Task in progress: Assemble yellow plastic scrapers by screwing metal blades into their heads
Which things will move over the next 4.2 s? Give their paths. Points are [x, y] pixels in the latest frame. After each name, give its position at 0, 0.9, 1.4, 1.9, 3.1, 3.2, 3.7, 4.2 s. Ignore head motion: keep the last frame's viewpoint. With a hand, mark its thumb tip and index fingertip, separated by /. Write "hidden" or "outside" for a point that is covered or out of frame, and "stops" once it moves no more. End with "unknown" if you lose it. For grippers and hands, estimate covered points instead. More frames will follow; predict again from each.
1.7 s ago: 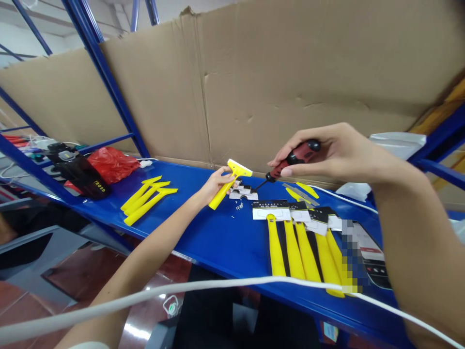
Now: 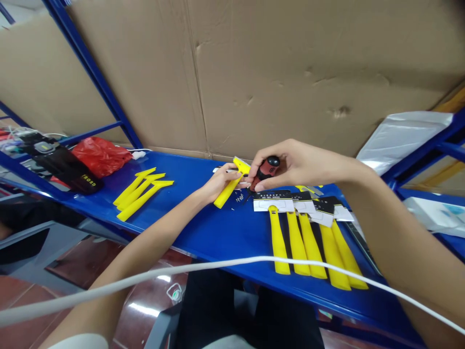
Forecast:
red and black screwdriver: [267, 170] hidden hidden [309, 141] [302, 147] [302, 147] [298, 147] [289, 141]
yellow scraper with metal blade: [232, 181] [237, 184] [238, 189] [239, 193] [238, 195] [238, 195] [239, 196] [242, 191]
small metal screw: hidden hidden hidden [269, 176] [260, 188] [260, 188] [261, 188] hidden
left hand: [245, 176]/[239, 168] [246, 179]/[242, 171] [249, 186]/[249, 179] [249, 191]/[254, 182] [249, 191]/[253, 182] [249, 192]/[252, 183] [254, 193]/[252, 184] [257, 182]/[252, 175]

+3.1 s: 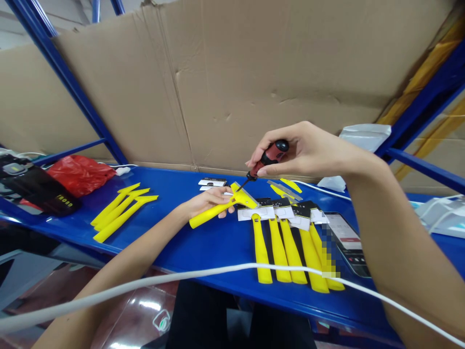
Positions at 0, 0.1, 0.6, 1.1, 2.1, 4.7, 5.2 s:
red and black screwdriver: [266, 159] [266, 159] [263, 160] [252, 155] [242, 152] [239, 152] [239, 148]
left hand: [231, 202]/[235, 192] [231, 203]/[235, 193] [235, 203]/[235, 194] [237, 192]/[233, 186] [232, 188]/[222, 184] [229, 186]/[222, 181] [227, 185]/[221, 181]
right hand: [254, 175]/[256, 167] [254, 175]/[255, 167] [251, 176]/[252, 168] [233, 172]/[241, 164] [235, 164]/[236, 159] [228, 169]/[229, 148] [232, 166]/[228, 140]

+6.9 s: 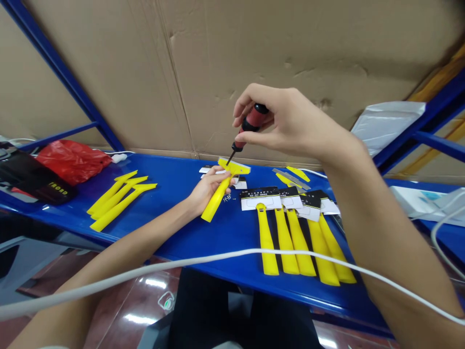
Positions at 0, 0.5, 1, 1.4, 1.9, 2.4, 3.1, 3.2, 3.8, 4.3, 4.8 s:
right hand: [237, 147]/[233, 125] [237, 146]/[241, 126] [237, 150]/[246, 132] [242, 150]/[242, 126] [243, 151]/[243, 124] [247, 146]/[241, 126] [236, 150]/[241, 126] [236, 151]/[238, 122] [242, 148]/[238, 125] [237, 148]/[238, 124] [239, 152]/[236, 136]

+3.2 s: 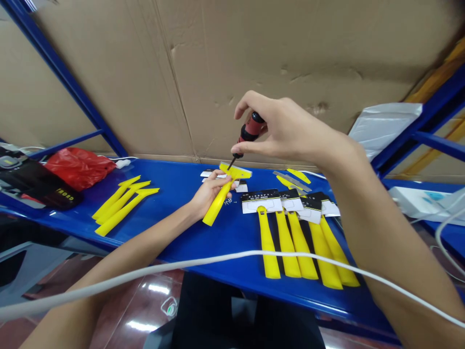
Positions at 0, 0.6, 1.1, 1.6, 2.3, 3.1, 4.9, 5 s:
red and black screwdriver: [248, 132] [247, 134] [245, 134] [245, 137] [249, 136] [250, 132] [290, 108] [289, 107]
yellow scraper with metal blade: [222, 194] [223, 194] [224, 195] [224, 196] [226, 198] [226, 196] [247, 154] [239, 165]
left hand: [234, 177]/[224, 173] [234, 178]/[226, 174] [237, 180]/[227, 175] [237, 182]/[229, 176] [240, 186]/[231, 179] [238, 183]/[230, 177] [259, 160]/[248, 166] [253, 155]/[248, 166]
right hand: [235, 156]/[237, 128] [241, 153]/[236, 131] [236, 153]/[236, 130] [238, 157]/[234, 141] [243, 155]/[241, 141] [236, 153]/[244, 136] [272, 127]/[267, 123] [270, 125]/[266, 121]

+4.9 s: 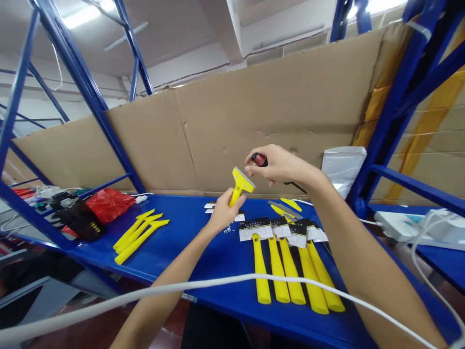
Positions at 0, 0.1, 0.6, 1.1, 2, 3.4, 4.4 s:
red and black screwdriver: [260, 160] [260, 159] [257, 173] [278, 151] [298, 138] [273, 162] [266, 172]
yellow scraper with metal blade: [238, 190] [231, 199] [230, 206] [239, 174] [244, 163] [245, 204] [240, 214]
black and white card sleeve: [211, 206] [211, 206] [211, 206] [218, 200] [231, 190] [257, 201] [250, 192]
left hand: [246, 195]/[240, 199] [240, 191]/[240, 199] [236, 195]/[242, 208] unknown
right hand: [249, 172]/[247, 169] [249, 171]/[247, 167] [246, 187]/[250, 185] [253, 161]/[264, 159] [269, 144]/[274, 143] [256, 177]/[259, 176] [254, 188]/[253, 185]

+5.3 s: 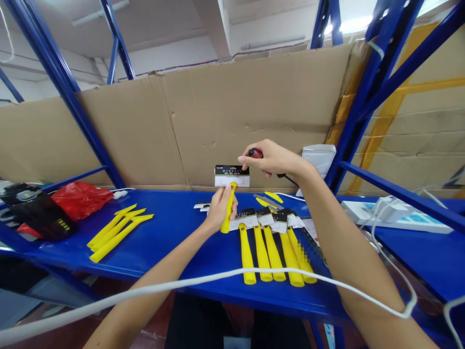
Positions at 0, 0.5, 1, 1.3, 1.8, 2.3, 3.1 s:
red and black screwdriver: [257, 155] [256, 158] [245, 173] [238, 194] [245, 201] [247, 194] [273, 159]
yellow scraper with metal blade: [230, 202] [221, 206] [223, 216] [230, 229] [246, 244] stops
black and white card sleeve: [232, 176] [228, 179] [234, 190] [235, 209] [248, 221] stops
yellow scraper body without blade: [120, 237] [120, 237] [120, 237] [120, 237] [120, 237] [120, 237] [168, 203]
left hand: [233, 183]/[234, 194] [230, 185]/[224, 198] [236, 197]/[235, 208] [236, 236]/[232, 220] [255, 261]/[256, 235] [221, 245]/[225, 231] [168, 202]/[168, 198]
right hand: [238, 160]/[245, 167] [248, 174]/[238, 167] [235, 192]/[236, 184] [236, 212]/[237, 204] [246, 222]/[247, 209] [246, 211]/[250, 203] [266, 173]/[270, 171]

